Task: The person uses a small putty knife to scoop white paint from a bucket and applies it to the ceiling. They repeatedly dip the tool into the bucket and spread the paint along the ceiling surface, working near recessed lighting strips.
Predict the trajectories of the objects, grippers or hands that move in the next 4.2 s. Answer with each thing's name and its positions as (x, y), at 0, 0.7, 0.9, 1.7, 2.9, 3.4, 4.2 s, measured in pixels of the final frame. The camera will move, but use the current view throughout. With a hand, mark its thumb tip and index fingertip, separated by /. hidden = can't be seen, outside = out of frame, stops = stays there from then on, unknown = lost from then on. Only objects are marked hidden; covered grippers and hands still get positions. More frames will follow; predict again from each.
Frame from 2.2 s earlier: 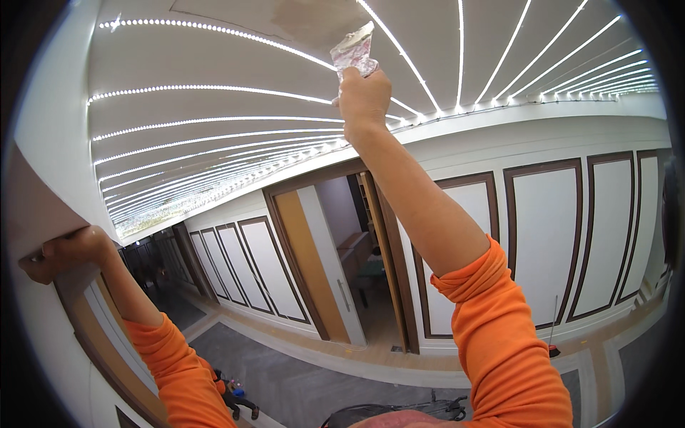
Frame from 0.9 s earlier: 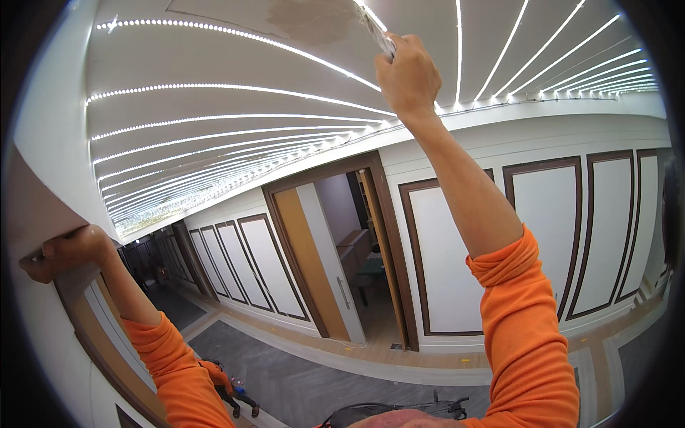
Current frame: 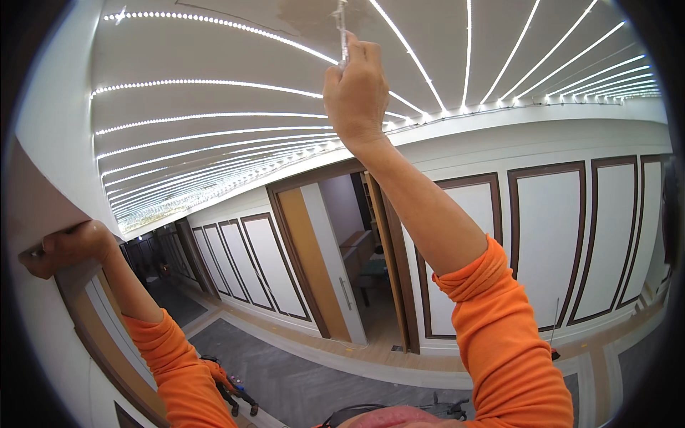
small pink-and-white putty knife: (342, 30) (291, 12) (304, 31) (344, 30) (293, 23) (327, 11) (324, 13)
right hand: (335, 68)/(347, 41) (269, 35)/(288, 25) (289, 64)/(312, 44) (322, 55)/(341, 42) (286, 43)/(289, 35) (302, 20)/(310, 16) (303, 23)/(309, 24)

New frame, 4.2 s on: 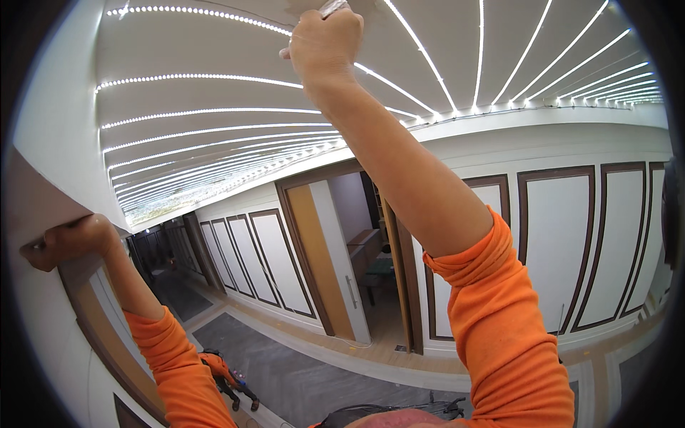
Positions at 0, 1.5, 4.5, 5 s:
small pink-and-white putty knife: (333, 7) (351, 18) (338, 11) (359, 24)
left hand: (64, 201)/(43, 218) (63, 203)/(41, 222) (79, 196)/(83, 206) unknown
right hand: (312, 17)/(318, 18) (324, 33)/(323, 33) outside (374, 27)/(366, 23)

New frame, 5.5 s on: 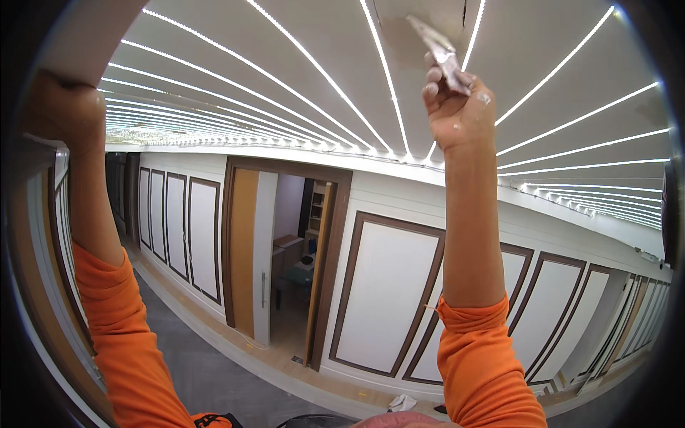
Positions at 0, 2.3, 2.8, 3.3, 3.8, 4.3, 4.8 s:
small pink-and-white putty knife: (441, 53) (423, 77) (413, 116) (483, 303) outside hidden hidden
right hand: (457, 75)/(447, 67) (446, 85)/(427, 79) (430, 127)/(418, 125) (500, 312)/(491, 309) outside unknown

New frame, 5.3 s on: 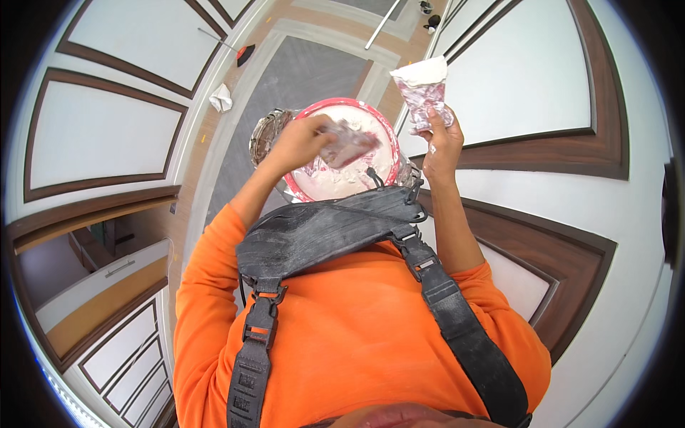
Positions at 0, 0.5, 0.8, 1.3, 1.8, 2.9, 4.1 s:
small pink-and-white putty knife: (423, 93) (357, 114) (366, 137) (351, 110) (376, 87) (357, 105) (369, 88)
wide pink-and-white scraper: (348, 144) (316, 126) (316, 129) (316, 132) (317, 127) (313, 105) (305, 94)
left hand: (332, 139)/(333, 135) (300, 137)/(304, 129) (305, 136)/(310, 125) (301, 140)/(308, 127) (297, 131)/(309, 122) (294, 114)/(302, 110) (279, 105)/(288, 99)
right hand: (429, 110)/(427, 102) (372, 133)/(364, 112) (372, 144)/(358, 122) (383, 132)/(361, 114) (391, 85)/(372, 87) (368, 115)/(353, 94) (379, 84)/(371, 81)

